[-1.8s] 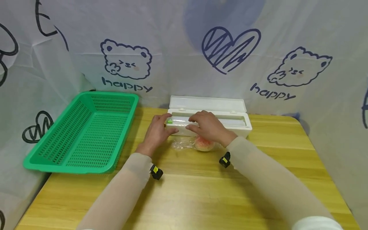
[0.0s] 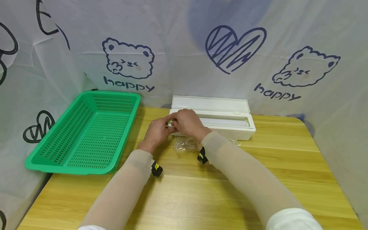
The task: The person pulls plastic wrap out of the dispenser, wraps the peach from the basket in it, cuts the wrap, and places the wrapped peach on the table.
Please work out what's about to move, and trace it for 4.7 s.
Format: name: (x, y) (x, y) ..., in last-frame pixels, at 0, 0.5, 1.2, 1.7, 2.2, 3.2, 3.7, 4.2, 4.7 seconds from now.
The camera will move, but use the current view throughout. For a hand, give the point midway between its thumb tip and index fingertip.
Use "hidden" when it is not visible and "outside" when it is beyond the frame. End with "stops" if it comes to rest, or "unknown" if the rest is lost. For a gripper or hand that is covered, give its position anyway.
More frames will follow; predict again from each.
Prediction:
clear plastic wrap sheet: (187, 144) (187, 144) (187, 144) (187, 144) (187, 144) (187, 144) (187, 144) (187, 144) (205, 146)
green slide cutter: (171, 123) (172, 122) (184, 123) (200, 123) (224, 125) (252, 127) stops
left hand: (176, 120) (176, 120) (176, 120) (175, 120) (175, 120) (175, 120) (175, 120) (173, 120) (191, 133)
right hand: (172, 123) (173, 123) (182, 123) (199, 124) (220, 126) (247, 127) (247, 126) (214, 134) (203, 141)

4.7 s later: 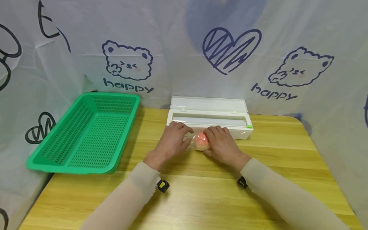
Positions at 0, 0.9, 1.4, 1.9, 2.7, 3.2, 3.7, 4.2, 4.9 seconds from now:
pink peach: (201, 141) (203, 155) (202, 154) (203, 156) (205, 155) (204, 154) (197, 155) (197, 156) (199, 158)
clear plastic wrap sheet: (199, 141) (209, 159) (207, 158) (202, 158) (208, 155) (212, 155) (212, 147) stops
left hand: (189, 133) (198, 155) (198, 152) (198, 156) (203, 153) (203, 153) (196, 154) stops
right hand: (202, 141) (200, 154) (201, 148) (202, 156) (202, 153) (205, 148) (228, 128) (220, 134) (221, 123)

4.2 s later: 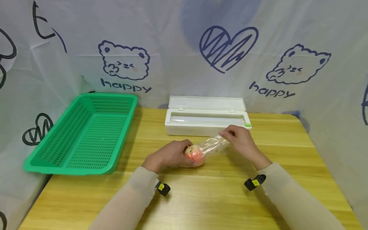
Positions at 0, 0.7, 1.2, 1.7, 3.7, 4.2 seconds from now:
pink peach: (195, 155) (198, 157) (200, 159) (206, 157) (206, 142) (206, 139)
clear plastic wrap sheet: (209, 148) (207, 148) (210, 150) (211, 149) (207, 141) (206, 138)
left hand: (193, 154) (195, 154) (198, 155) (202, 154) (202, 142) (202, 137)
right hand: (219, 133) (219, 122) (218, 126) (214, 130) unknown

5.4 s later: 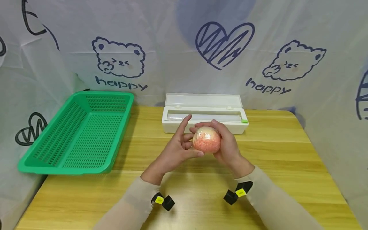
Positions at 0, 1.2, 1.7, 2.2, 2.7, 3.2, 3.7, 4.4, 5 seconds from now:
pink peach: (206, 140) (197, 138) (194, 141) (183, 134) (179, 133) (176, 135) (177, 138) (182, 142) (192, 144)
clear plastic wrap sheet: (206, 139) (197, 143) (198, 148) (196, 140) (194, 137) (192, 135) (194, 137) (195, 141) (197, 143)
left hand: (195, 132) (196, 140) (193, 143) (186, 133) (181, 132) (178, 133) (179, 134) (183, 139) (192, 143)
right hand: (202, 122) (198, 124) (195, 127) (202, 124) (210, 129) (210, 128) (211, 131) (208, 127) (208, 127)

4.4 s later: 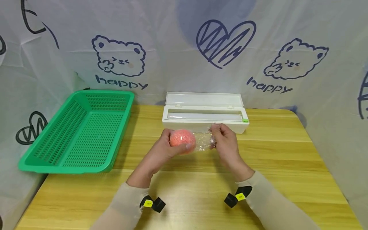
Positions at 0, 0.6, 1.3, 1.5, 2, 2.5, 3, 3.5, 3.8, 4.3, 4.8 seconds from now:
pink peach: (182, 141) (193, 143) (202, 148) (204, 148) (206, 153) (201, 147) (198, 143) (197, 141) (196, 139) (194, 139) (190, 136)
clear plastic wrap sheet: (195, 141) (198, 142) (204, 148) (205, 148) (208, 153) (202, 146) (198, 143) (197, 140) (196, 139) (194, 139) (190, 136)
left hand: (183, 139) (192, 142) (203, 145) (201, 146) (202, 151) (197, 143) (198, 141) (197, 139) (196, 136) (189, 128) (184, 124)
right hand: (209, 126) (208, 127) (203, 131) (201, 130) (193, 136) (201, 129) (199, 125) (200, 124) (197, 126) (194, 123) (199, 120)

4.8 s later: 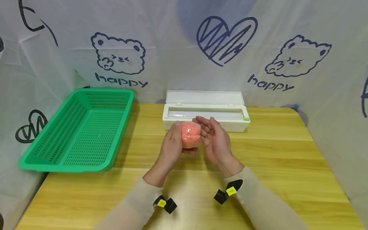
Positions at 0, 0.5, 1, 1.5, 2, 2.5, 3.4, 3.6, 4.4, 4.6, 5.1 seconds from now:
pink peach: (190, 135) (196, 140) (201, 144) (197, 137) (193, 143) (191, 144) (194, 145) (193, 146) (182, 138) (187, 137) (192, 146)
clear plastic wrap sheet: (190, 135) (196, 140) (201, 145) (197, 137) (193, 141) (191, 144) (194, 145) (193, 146) (182, 138) (187, 137) (192, 146)
left hand: (184, 123) (190, 132) (196, 135) (195, 133) (193, 137) (188, 130) (188, 131) (188, 132) (177, 128) (178, 129) (187, 132)
right hand: (199, 118) (194, 124) (198, 124) (199, 122) (197, 120) (188, 126) (191, 125) (193, 124) (187, 126) (184, 133) (186, 134)

